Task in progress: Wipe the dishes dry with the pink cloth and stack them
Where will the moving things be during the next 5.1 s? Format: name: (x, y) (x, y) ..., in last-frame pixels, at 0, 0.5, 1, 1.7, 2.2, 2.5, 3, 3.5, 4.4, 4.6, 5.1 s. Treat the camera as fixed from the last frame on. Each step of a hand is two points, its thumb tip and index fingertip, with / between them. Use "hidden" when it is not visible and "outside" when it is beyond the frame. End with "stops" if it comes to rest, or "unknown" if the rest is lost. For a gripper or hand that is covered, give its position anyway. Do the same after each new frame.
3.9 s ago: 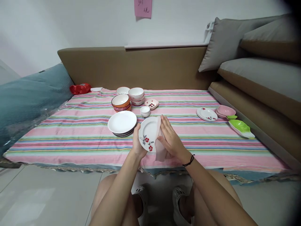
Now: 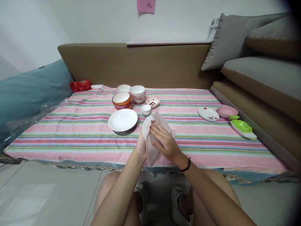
white plate with red flowers: (152, 131) (154, 131) (148, 129) (156, 130) (145, 127) (147, 128) (153, 131) (150, 128) (158, 131) (149, 127) (152, 128)
pink cloth: (158, 136) (159, 134) (157, 129) (161, 137) (156, 130) (160, 136) (161, 133) (165, 136) (163, 140) (161, 138) (159, 137)
left hand: (148, 125)/(157, 122) (150, 122)/(159, 119) (135, 121)/(152, 119) (152, 124)/(162, 122) (132, 120)/(145, 117) (135, 120)/(149, 116) (144, 123)/(158, 123) (137, 120)/(151, 116) (149, 122)/(160, 120) (136, 119)/(148, 115) unknown
right hand: (152, 141)/(147, 128) (154, 139)/(154, 121) (151, 150)/(144, 138) (154, 139)/(156, 120) (154, 146)/(148, 141) (155, 139)/(153, 127) (153, 146)/(146, 130) (158, 137)/(156, 127) (158, 133)/(162, 118) (157, 137)/(156, 123) (150, 152)/(145, 134)

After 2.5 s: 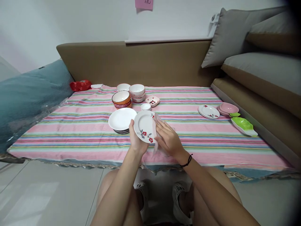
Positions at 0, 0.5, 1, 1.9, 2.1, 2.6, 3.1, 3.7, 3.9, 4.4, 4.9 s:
white plate with red flowers: (146, 127) (153, 130) (150, 126) (157, 129) (148, 125) (151, 126) (154, 128) (151, 128) (152, 128) (156, 130) (156, 130)
left hand: (134, 119)/(148, 115) (143, 121)/(157, 121) (136, 119)/(150, 114) (148, 121)/(159, 118) (135, 118)/(147, 113) unknown
right hand: (155, 137)/(152, 125) (152, 144)/(146, 128) (157, 135)/(156, 125) (157, 132)/(161, 116) (156, 135)/(155, 121) (149, 150)/(144, 132) (155, 138)/(153, 124) (157, 135)/(150, 127) (156, 136)/(150, 126) (158, 132)/(160, 116) (156, 137)/(156, 119)

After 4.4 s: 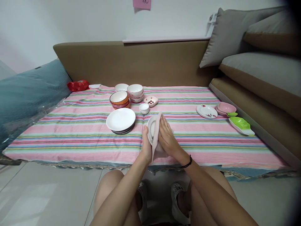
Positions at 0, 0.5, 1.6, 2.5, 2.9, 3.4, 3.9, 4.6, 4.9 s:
white plate with red flowers: (154, 131) (153, 131) (138, 124) (140, 125) (150, 128) (146, 126) (149, 129) (151, 129) (153, 127)
pink cloth: (159, 136) (157, 135) (152, 131) (154, 133) (157, 131) (155, 131) (162, 137) (159, 135) (163, 129)
left hand: (146, 125)/(155, 121) (149, 124)/(157, 120) (123, 121)/(136, 113) (125, 121)/(137, 113) (137, 123)/(149, 120) (133, 122)/(148, 119) (137, 120)/(152, 116) (141, 123)/(154, 119) (142, 122)/(156, 120)
right hand: (155, 133)/(157, 117) (154, 139)/(153, 120) (148, 146)/(141, 137) (150, 142)/(146, 131) (146, 148)/(141, 130) (146, 152)/(141, 135) (155, 134)/(154, 120) (148, 145)/(144, 130) (158, 136)/(153, 133)

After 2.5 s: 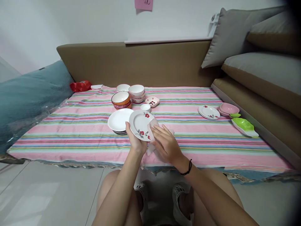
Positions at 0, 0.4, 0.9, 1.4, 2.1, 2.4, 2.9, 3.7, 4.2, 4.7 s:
white plate with red flowers: (142, 126) (151, 128) (147, 127) (151, 129) (153, 130) (155, 128) (168, 127) (160, 132) (155, 131) (159, 132)
pink cloth: (156, 134) (159, 132) (157, 131) (163, 138) (160, 135) (165, 130) (176, 139) (166, 138) (161, 136) (162, 135)
left hand: (126, 121)/(138, 113) (139, 124)/(151, 120) (135, 122)/(150, 119) (139, 120)/(154, 117) (142, 123)/(156, 120) (143, 123)/(158, 121) (162, 125)/(165, 125) (166, 131)/(166, 130) (151, 125)/(154, 123) (152, 125)/(159, 123)
right hand: (152, 142)/(148, 131) (147, 149)/(143, 131) (148, 153)/(142, 136) (157, 135)/(155, 121) (150, 146)/(146, 130) (160, 137)/(154, 134) (187, 116)/(179, 120) (167, 127)/(158, 116) (157, 133)/(154, 121) (154, 134)/(153, 123)

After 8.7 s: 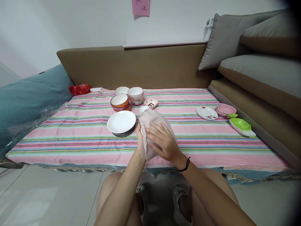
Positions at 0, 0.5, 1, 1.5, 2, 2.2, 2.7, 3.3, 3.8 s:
white plate with red flowers: (151, 129) (161, 130) (155, 132) (159, 132) (161, 132) (163, 133) (163, 133) (150, 128) (141, 124)
pink cloth: (155, 131) (163, 137) (158, 139) (163, 136) (165, 133) (172, 136) (174, 141) (156, 136) (158, 135)
left hand: (142, 123)/(155, 122) (160, 133)/(164, 125) (159, 132)/(160, 122) (160, 134)/(161, 120) (171, 144)/(159, 118) (174, 153)/(165, 119) (171, 155)/(170, 127) (144, 125)/(157, 123) (122, 122)/(144, 114)
right hand: (150, 144)/(144, 135) (166, 128)/(161, 115) (160, 136)/(153, 123) (164, 130)/(158, 118) (165, 130)/(160, 117) (163, 133)/(157, 120) (162, 134)/(156, 120) (156, 143)/(146, 135) (163, 144)/(153, 137)

